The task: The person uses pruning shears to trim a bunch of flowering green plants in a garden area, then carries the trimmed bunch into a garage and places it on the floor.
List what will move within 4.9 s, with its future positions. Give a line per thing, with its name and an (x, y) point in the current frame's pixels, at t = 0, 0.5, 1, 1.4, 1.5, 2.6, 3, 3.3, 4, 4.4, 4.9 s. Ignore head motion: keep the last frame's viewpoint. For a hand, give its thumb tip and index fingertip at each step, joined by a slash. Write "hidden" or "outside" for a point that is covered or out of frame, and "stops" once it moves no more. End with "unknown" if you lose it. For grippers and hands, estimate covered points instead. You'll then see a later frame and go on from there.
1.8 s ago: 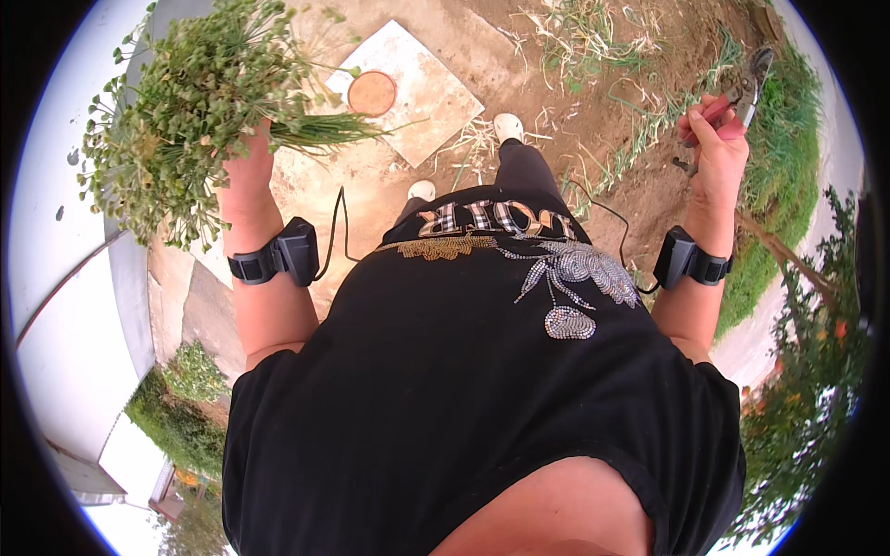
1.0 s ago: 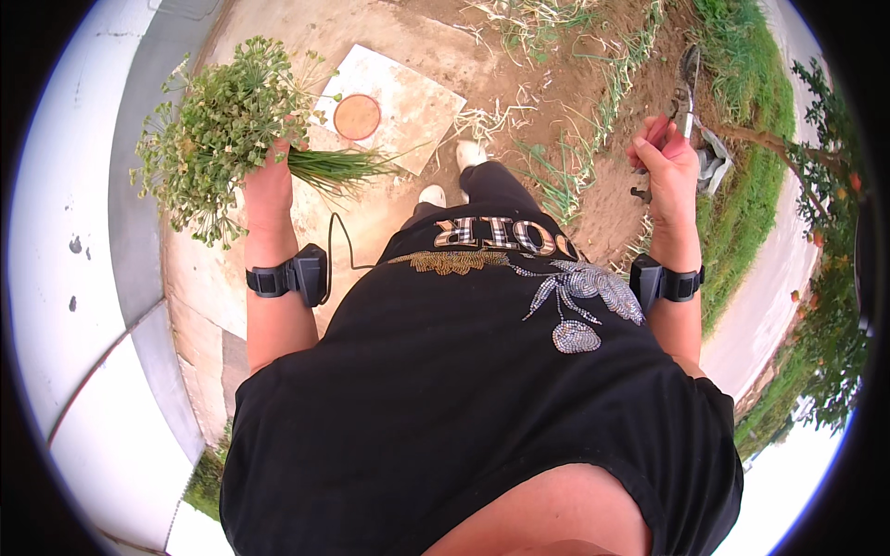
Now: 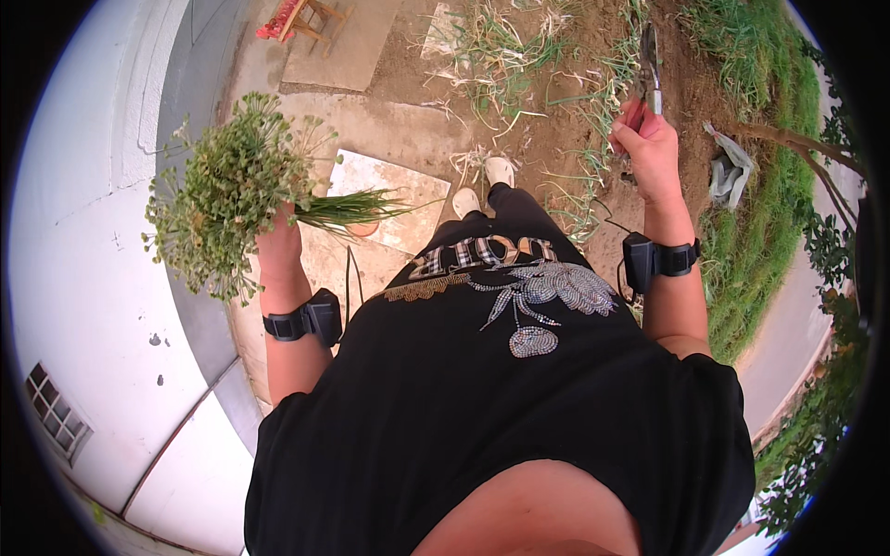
bunch of flowering green chives: (248, 197) (263, 181) (259, 171) (265, 170) (260, 170) (289, 153) (277, 99) (381, 85) (337, 47) outside outside
red-handled pruning shears: (647, 95) (608, 84) (626, 78) (647, 94) (638, 92) (614, 133) (620, 110) (548, 27) outside outside outside
left hand: (284, 193)/(285, 188) (301, 180)/(300, 171) (291, 170)/(289, 163) (299, 171)/(300, 161) (298, 169)/(297, 158) (342, 148)/(334, 128) (316, 162)/(310, 135) (348, 116)/(357, 77) (338, 122)/(363, 79) (354, 33)/outside outside
right hand: (616, 123)/(620, 110) (578, 122)/(586, 106) (590, 113)/(599, 97) (608, 125)/(616, 109) (603, 124)/(612, 110) (635, 180)/(627, 164) (629, 167)/(629, 148) (548, 103)/(551, 81) outside outside outside

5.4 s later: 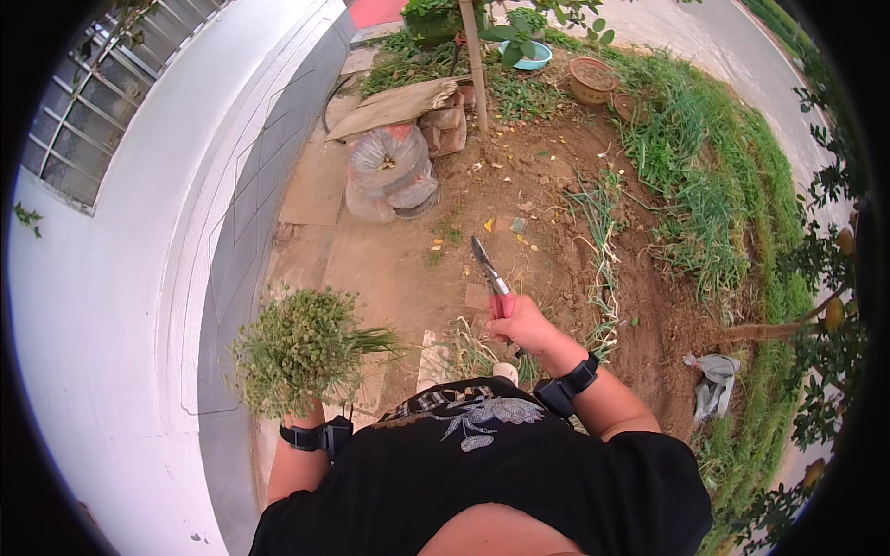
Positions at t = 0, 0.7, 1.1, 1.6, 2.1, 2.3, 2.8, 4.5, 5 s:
bunch of flowering green chives: (306, 349) (356, 295) (335, 282) (340, 275) (340, 262) (321, 256) (285, 263) (166, 284) (171, 209)
red-handled pruning shears: (494, 279) (409, 241) (403, 228) (408, 229) (418, 233) (423, 248) (448, 240) (283, 213) (290, 165)
left hand: (314, 384)/(308, 364) (387, 311)/(383, 285) (396, 289)/(390, 264) (396, 280)/(396, 261) (399, 265)/(399, 239) (377, 252)/(389, 248) (322, 257)/(334, 263) (176, 269)/(184, 276) (183, 195)/(187, 203)
right hand: (488, 328)/(487, 311) (407, 309)/(404, 300) (394, 294)/(394, 277) (400, 286)/(389, 249) (429, 289)/(410, 256) (434, 291)/(428, 265) (448, 283)/(444, 266) (289, 235)/(286, 227) (290, 182)/(291, 177)

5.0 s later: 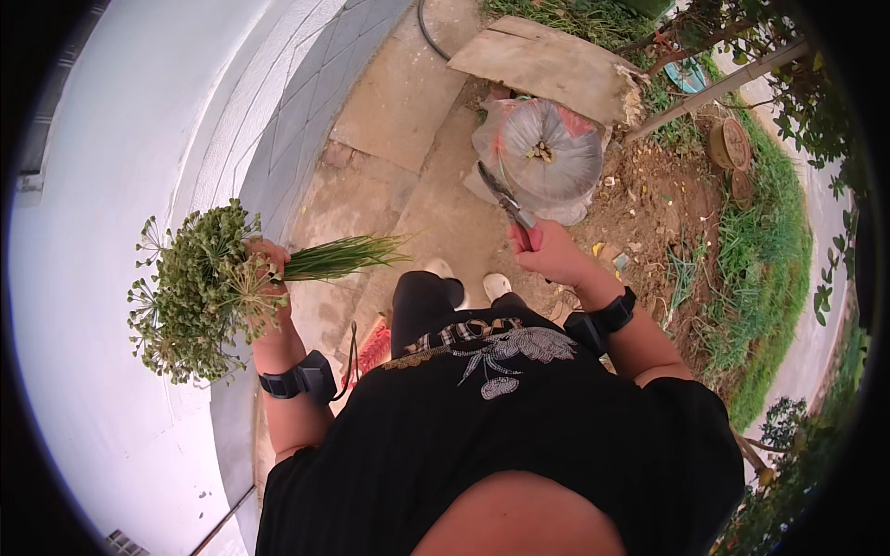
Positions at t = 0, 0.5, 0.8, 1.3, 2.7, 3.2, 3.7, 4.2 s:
bunch of flowering green chives: (229, 288) (183, 135) (222, 51) outside outside outside outside outside
red-handled pruning shears: (513, 211) (405, 99) (405, 44) outside outside outside outside outside
left hand: (256, 247)/(268, 261) (207, 119)/(215, 128) (249, 39)/(255, 43) outside outside outside outside outside
right hand: (518, 257)/(513, 240) (394, 144)/(404, 128) (384, 75)/(392, 67) (402, 2)/(406, 1) outside outside outside outside

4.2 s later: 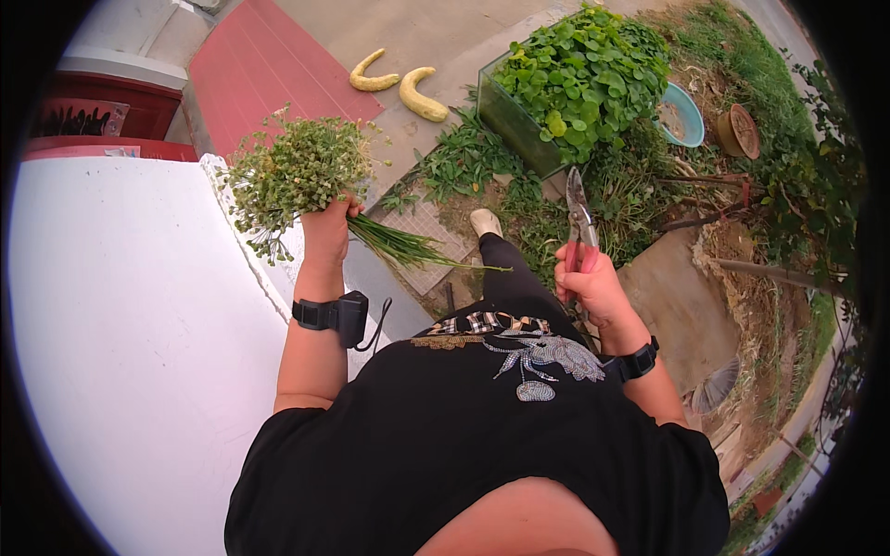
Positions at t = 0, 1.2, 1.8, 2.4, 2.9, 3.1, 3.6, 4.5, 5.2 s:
bunch of flowering green chives: (309, 181) (132, 97) (139, 96) (123, 96) (130, 75) (132, 65) (126, 69) hidden hidden
red-handled pruning shears: (580, 229) outside outside outside outside outside (145, 26) (129, 66) (117, 97)
left hand: (346, 185)/(344, 185) (142, 81)/(148, 83) (150, 85)/(152, 89) (131, 86)/(132, 87) (132, 72)/(129, 76) (127, 68)/(125, 74) (123, 71)/(123, 76) unknown
right hand: (560, 277)/(559, 256) outside outside outside outside outside/(172, 1) (149, 23)/(148, 25) (134, 58)/(132, 62) (121, 90)/(121, 92)

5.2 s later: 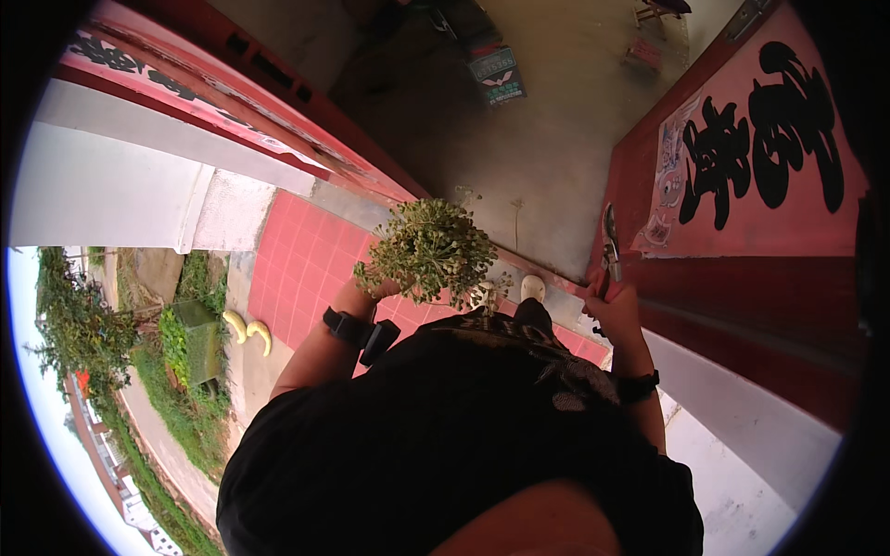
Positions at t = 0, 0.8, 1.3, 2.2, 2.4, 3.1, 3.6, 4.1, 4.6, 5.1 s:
bunch of flowering green chives: hidden (453, 243) (494, 172) (603, 440) (580, 507) (435, 487) (343, 470) (363, 485) (487, 533) (466, 525)
red-handled pruning shears: (609, 261) (613, 259) (632, 235) (595, 456) (570, 519) (476, 522) (404, 465) (406, 498) hidden hidden
right hand: (588, 292)/(588, 286) (597, 294)/(601, 281) (599, 274)/(613, 260) (563, 447)/(574, 459) (543, 508)/(552, 519) (436, 506)/(454, 507) (381, 457)/(369, 443) (379, 492)/(386, 486) (456, 549)/(464, 547) (459, 511)/(470, 511)

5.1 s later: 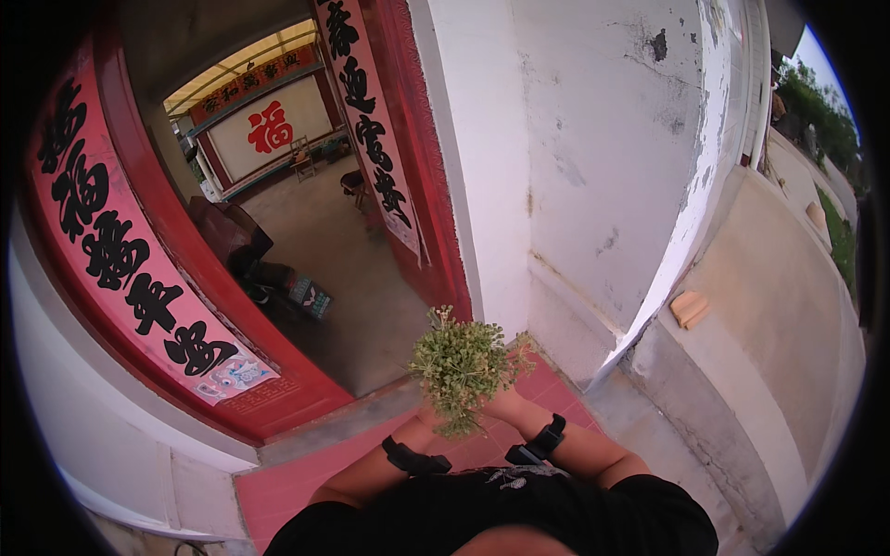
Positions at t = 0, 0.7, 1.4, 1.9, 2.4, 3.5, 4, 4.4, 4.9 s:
bunch of flowering green chives: (463, 371) (391, 336) (378, 215) (384, 125) (386, 120) (375, 221) (318, 237) (306, 230) (294, 230)
red-handled pruning shears: hidden (458, 305) (454, 169) (440, 70) (439, 58) (343, 223) (311, 210) (312, 211) (300, 213)
left hand: (472, 381)/(478, 370) (396, 326)/(402, 329) (395, 214)/(401, 226) (400, 126)/(407, 136) (403, 122)/(408, 130) (357, 233)/(365, 223) (307, 245)/(315, 236) (316, 235)/(315, 231) (301, 235)/(297, 232)
right hand: (461, 387)/(459, 371) (454, 334)/(462, 326) (461, 178)/(458, 188) (444, 77)/(442, 92) (441, 64)/(440, 78) (382, 253)/(370, 245) (324, 229)/(316, 226) (313, 230)/(310, 227) (302, 231)/(299, 228)

